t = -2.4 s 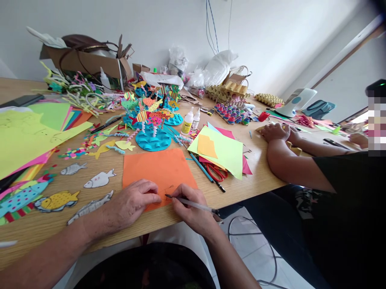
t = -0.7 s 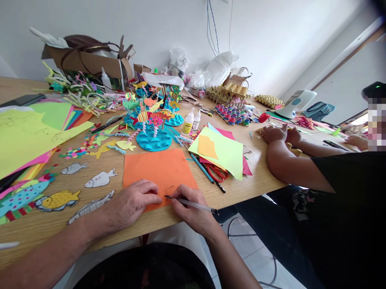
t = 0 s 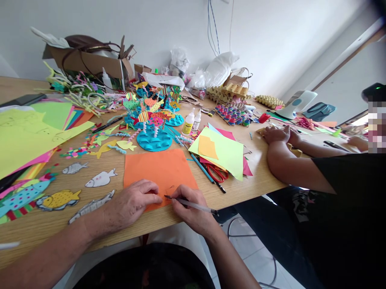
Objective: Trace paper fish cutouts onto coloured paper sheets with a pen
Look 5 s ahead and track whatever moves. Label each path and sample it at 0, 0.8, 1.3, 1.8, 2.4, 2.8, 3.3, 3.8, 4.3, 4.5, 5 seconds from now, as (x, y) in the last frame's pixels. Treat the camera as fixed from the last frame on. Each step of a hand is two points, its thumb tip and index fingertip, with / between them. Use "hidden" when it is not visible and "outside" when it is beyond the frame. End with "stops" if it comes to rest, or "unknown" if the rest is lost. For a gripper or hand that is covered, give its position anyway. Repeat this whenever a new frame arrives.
clear pen with black ends: (191, 204) (192, 203) (189, 203) (187, 204) (187, 204) (187, 204) (186, 205) (196, 200) (204, 220) (204, 219) (200, 220)
left hand: (150, 197)/(163, 204) (150, 197)/(163, 204) (146, 195)/(159, 204) (146, 195)/(157, 205) (145, 196)/(158, 205) (145, 195)/(158, 204) (147, 195)/(158, 205) (145, 195)/(158, 204) (114, 208)/(135, 212) (107, 224)/(133, 218) (114, 224)/(134, 215)
right hand: (173, 200)/(173, 204) (175, 199)/(175, 202) (172, 199)/(169, 201) (170, 200)/(167, 203) (170, 199)/(168, 203) (171, 200)/(169, 203) (170, 200)/(168, 203) (175, 197)/(176, 198) (183, 201)/(180, 202) (184, 200)/(179, 198) (175, 202)/(171, 202)

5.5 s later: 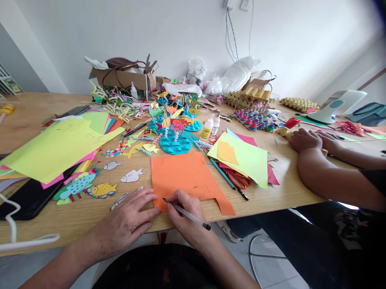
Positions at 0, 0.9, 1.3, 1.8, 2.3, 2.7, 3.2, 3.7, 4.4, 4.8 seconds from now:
right hand: (171, 204)/(168, 206) (170, 204)/(166, 206) (173, 208)/(171, 211) (174, 213)/(174, 216) (171, 205)/(169, 208) (172, 206)/(170, 209) (174, 212)/(174, 216) (170, 204)/(167, 207) (174, 212)/(173, 216) (171, 205)/(167, 207)

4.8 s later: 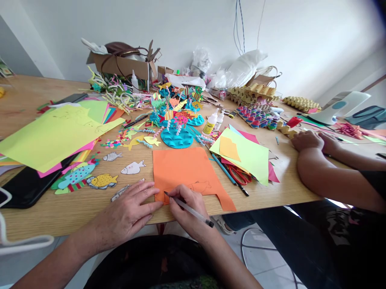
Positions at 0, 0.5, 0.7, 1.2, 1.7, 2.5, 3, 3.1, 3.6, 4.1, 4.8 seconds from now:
right hand: (172, 198)/(169, 200) (175, 202)/(171, 205) (176, 206)/(174, 209) (176, 202)/(173, 205) (171, 203)/(168, 205) stops

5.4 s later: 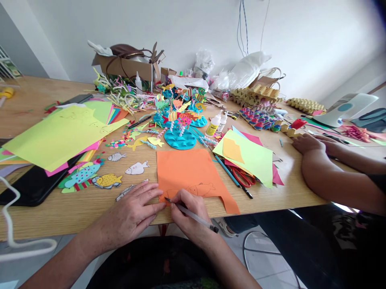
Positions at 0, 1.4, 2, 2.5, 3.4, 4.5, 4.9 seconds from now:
clear pen with black ends: (192, 214) (191, 214) (191, 214) (191, 214) (195, 214) (272, 236) (246, 218)
left hand: (153, 209)/(168, 206) (153, 210)/(168, 206) (153, 209)/(168, 205) (152, 209)/(167, 205) (153, 209)/(168, 205) (172, 198)/(187, 191) (177, 208)/(189, 196)
right hand: (175, 204)/(173, 208) (175, 204)/(173, 208) (175, 204)/(173, 208) (175, 204)/(173, 208) (177, 203)/(177, 209) (248, 206)/(242, 202) (231, 198)/(225, 195)

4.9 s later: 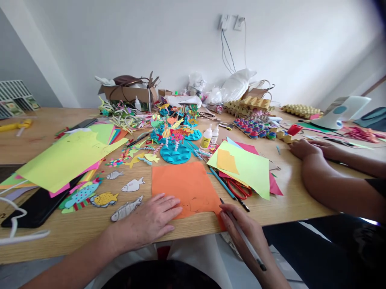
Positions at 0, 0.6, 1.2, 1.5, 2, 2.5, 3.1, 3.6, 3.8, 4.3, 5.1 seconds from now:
clear pen with black ends: (241, 234) (260, 234) (254, 233) (251, 228) (252, 232) (241, 227) (239, 223) (247, 226) (246, 224) (240, 225) (260, 240)
yellow spotted paper fish cutout: (107, 198) (107, 198) (107, 198) (107, 198) (107, 198) (107, 198) (107, 198) (107, 198) (107, 198) (109, 195) (220, 202)
left hand: (172, 225)/(183, 212) (130, 190)/(138, 180) (133, 187)/(138, 184) (125, 181)/(131, 181) (117, 215)/(134, 202) (117, 217)/(133, 200) (114, 213)/(130, 202) (96, 189)/(107, 184) (93, 197)/(110, 191) (104, 197)/(112, 194) (212, 194)/(220, 199)
right hand: (225, 212)/(220, 209) (237, 213)/(232, 206) (232, 211)/(227, 206) (229, 208)/(224, 204) (232, 206)/(225, 204) (226, 211)/(225, 201) (224, 209)/(224, 201) (229, 205)/(229, 198) (226, 205)/(226, 197) (224, 206)/(221, 199) (230, 214)/(229, 204)

